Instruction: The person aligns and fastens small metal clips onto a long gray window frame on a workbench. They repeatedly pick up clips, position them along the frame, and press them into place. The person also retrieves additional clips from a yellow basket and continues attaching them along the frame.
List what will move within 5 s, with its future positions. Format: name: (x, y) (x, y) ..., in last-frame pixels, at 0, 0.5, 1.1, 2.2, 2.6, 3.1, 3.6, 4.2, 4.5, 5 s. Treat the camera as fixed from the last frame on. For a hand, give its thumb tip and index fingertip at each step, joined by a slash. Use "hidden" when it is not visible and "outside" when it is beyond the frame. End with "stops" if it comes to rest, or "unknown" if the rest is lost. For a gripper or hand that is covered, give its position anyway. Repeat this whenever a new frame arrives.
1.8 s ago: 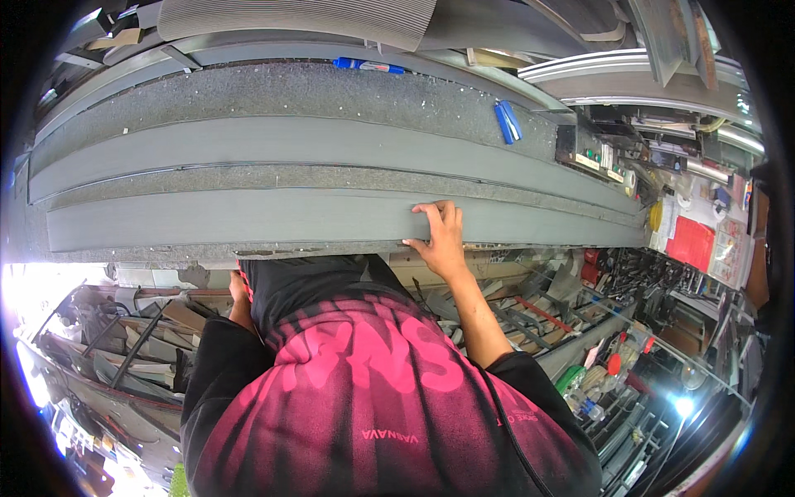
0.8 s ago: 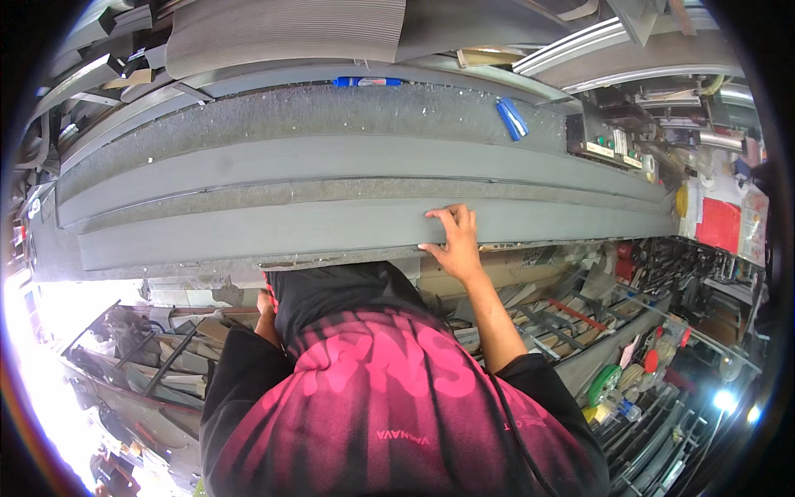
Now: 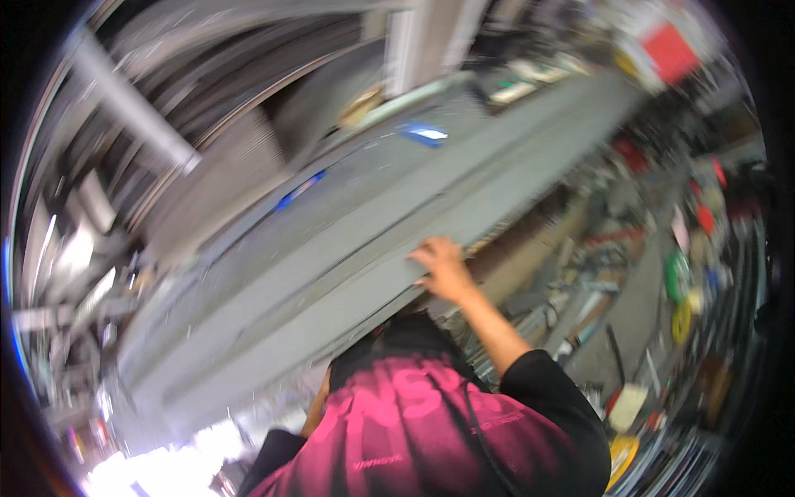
left hand: (340, 361)/(338, 363) (328, 359)/(326, 355) (512, 266)/(512, 260) (529, 134)/(523, 131) (520, 97)/(507, 99) (603, 119)/(601, 117) (601, 131)/(599, 127) (600, 110)/(599, 113) (617, 107)/(615, 110) (614, 109)/(613, 112)
right hand: (419, 283)/(411, 257) (430, 324)/(434, 322) (544, 229)/(554, 221) (600, 277)/(597, 270) (626, 258)/(622, 252) (650, 198)/(646, 195) (645, 145)/(642, 145) (644, 117)/(641, 118) (652, 105)/(650, 106) (656, 90)/(656, 91)

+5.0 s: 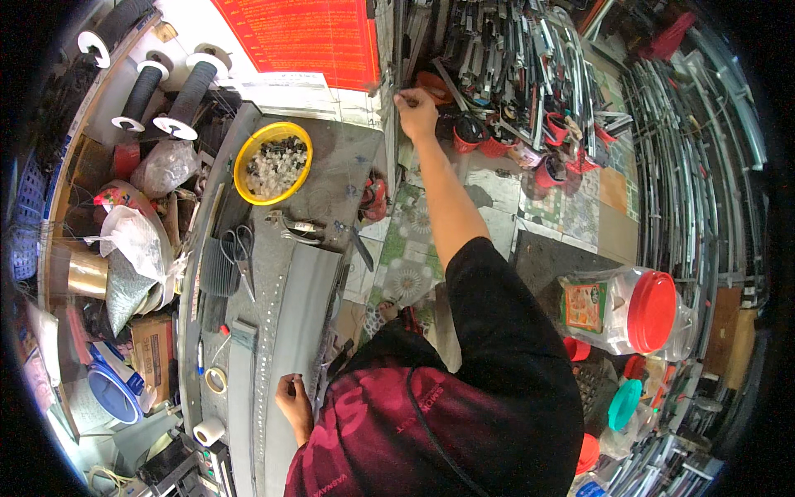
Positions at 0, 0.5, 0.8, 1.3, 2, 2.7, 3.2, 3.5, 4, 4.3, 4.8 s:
thin gray cord: hidden (386, 77) (437, 113) (580, 163) (305, 348) outside (324, 414) (454, 320) (496, 283) (483, 297) (491, 280)
left hand: (296, 377)/(299, 380) (308, 373)/(311, 377) (309, 371)/(312, 376) (306, 341)/(309, 343) (307, 382)/(311, 378) outside outside/(269, 460) (294, 412)/(287, 387) (316, 392)/(319, 385) (315, 386)/(317, 378) (314, 384)/(317, 376)
right hand: (395, 97)/(401, 94) (392, 65)/(397, 61) (454, 101)/(457, 100) (600, 139)/(604, 135) (306, 312)/(309, 297) (675, 168)/(612, 198) (310, 230)/(294, 218) (303, 162)/(303, 157) (304, 167)/(306, 160) (296, 166)/(299, 160) (294, 180)/(292, 178)

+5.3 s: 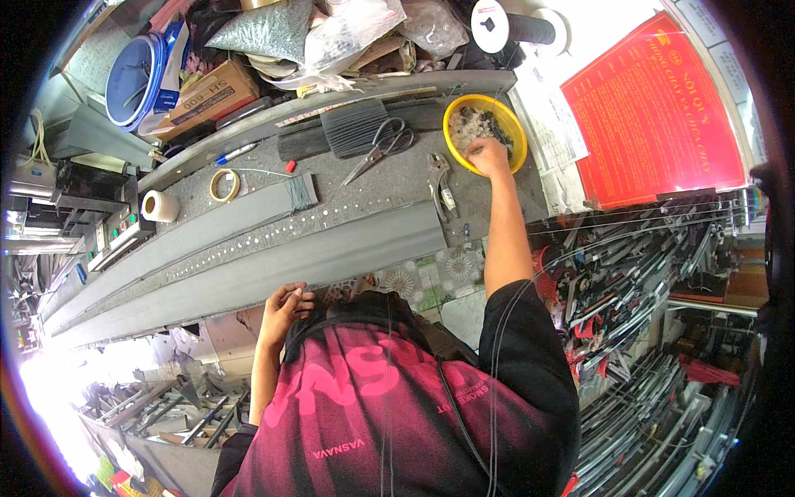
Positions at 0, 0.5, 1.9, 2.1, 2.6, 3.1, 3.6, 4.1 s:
thin gray cord: (494, 379) (489, 394) (525, 366) (512, 379) (364, 421) (351, 434) (318, 438) (349, 398)
small black plastic clip: hidden hidden hidden hidden (280, 272) (258, 287) (236, 290) hidden
small dark gray clip: hidden hidden hidden hidden hidden (259, 292) (239, 292) hidden
small clear plastic clip: hidden hidden hidden hidden (287, 284) (264, 297) (242, 301) hidden
left hand: (297, 290)/(303, 285) (312, 215)/(338, 224) (274, 263)/(285, 274) (280, 258)/(295, 268) (254, 250)/(287, 253) (227, 265)/(269, 261) (207, 266)/(250, 265) (202, 312)/(215, 306)
right hand: (469, 154)/(470, 150) (342, 244)/(342, 225) (498, 130)/(501, 132) (490, 130)/(487, 129) (265, 272)/(255, 265) (255, 278)/(244, 260) (248, 252)/(248, 237) (237, 257)/(236, 253)

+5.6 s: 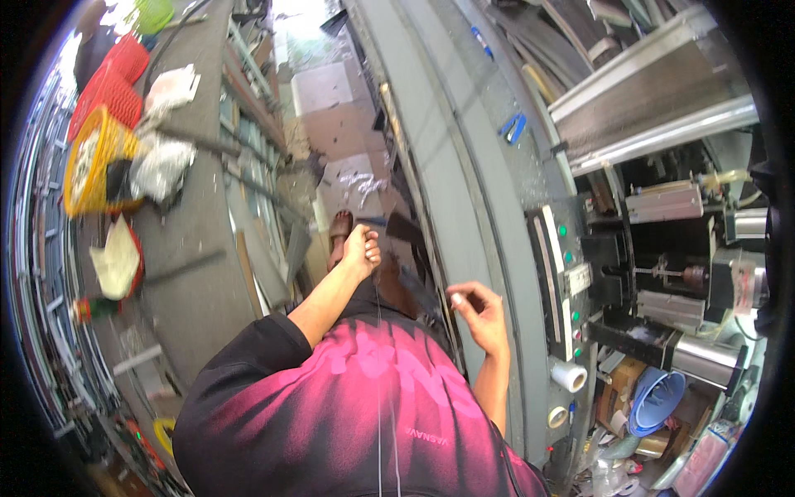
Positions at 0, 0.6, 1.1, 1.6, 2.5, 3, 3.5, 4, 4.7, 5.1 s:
thin gray cord: (388, 410) (291, 288) (284, 202) (271, 92) outside outside outside outside outside outside
small clear plastic clip: hidden hidden hidden hidden (385, 2) outside outside stops
left hand: (366, 226)/(370, 235) (338, 107)/(342, 110) (353, 33)/(354, 37) (446, 10)/(439, 11) outside/(405, 6) outside/(406, 14) outside/(406, 14) outside outside outside
right hand: (451, 299)/(448, 293) (367, 125)/(368, 121) (429, 67)/(433, 66) outside (391, 3)/(397, 8) outside (394, 5)/(398, 9) outside (348, 3)/(349, 10) outside/(353, 1)

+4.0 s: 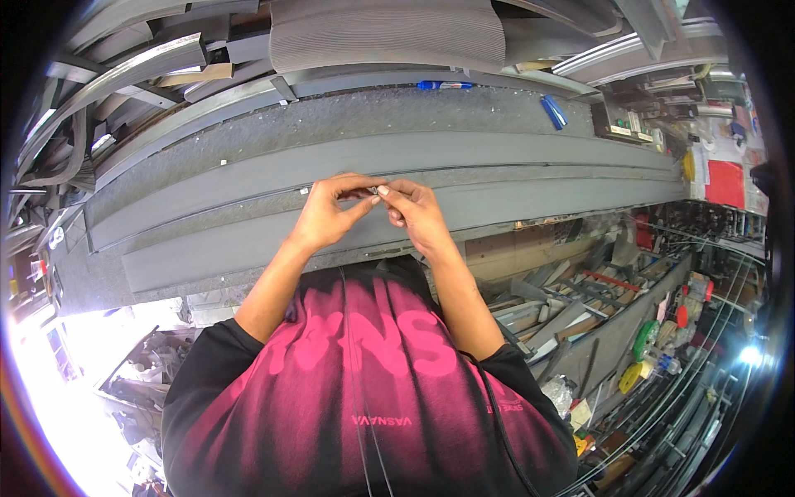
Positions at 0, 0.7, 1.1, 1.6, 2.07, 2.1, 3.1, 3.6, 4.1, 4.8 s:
thin gray cord: (360, 398) (364, 374) (363, 372) (386, 307) (417, 241) (418, 237) (502, 329) (510, 314) (508, 315) (505, 321)
small black plastic clip: (375, 190) hidden hidden hidden hidden hidden (454, 224) (431, 193) (450, 193) (449, 200)
left hand: (371, 200)/(376, 179) (347, 199)/(343, 192) (344, 205)/(339, 199) (340, 198)/(341, 199) (359, 182)/(373, 181) (355, 179)/(369, 178) (467, 240)/(463, 237) (429, 198)/(428, 185) (444, 198)/(446, 186) (443, 207)/(445, 197)
right hand: (382, 188)/(380, 193) (352, 271)/(353, 266) (335, 270)/(330, 261) (384, 200)/(372, 190) (447, 251)/(425, 256) (454, 252)/(434, 258) (446, 196)/(436, 206) (477, 197)/(478, 207) (462, 213)/(472, 213) (460, 221)/(470, 219)

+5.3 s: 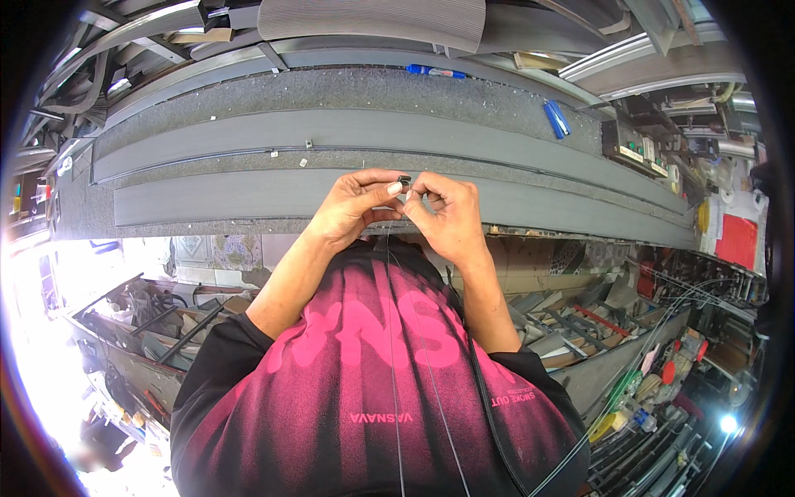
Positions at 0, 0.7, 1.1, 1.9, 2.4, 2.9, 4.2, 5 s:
thin gray cord: (419, 317) (417, 317) (416, 318) (417, 332) (370, 371) (399, 288) (478, 265) (476, 263)
small black plastic clip: (402, 179) (403, 182) (403, 187) hidden hidden hidden (368, 220) (369, 220)
right hand: (406, 201)/(419, 200) (405, 200)/(418, 201) (406, 200)/(418, 200) (407, 196)/(409, 200) (440, 186)/(441, 188) (438, 204)/(445, 202) (374, 226)/(377, 220) (371, 226)/(374, 220)

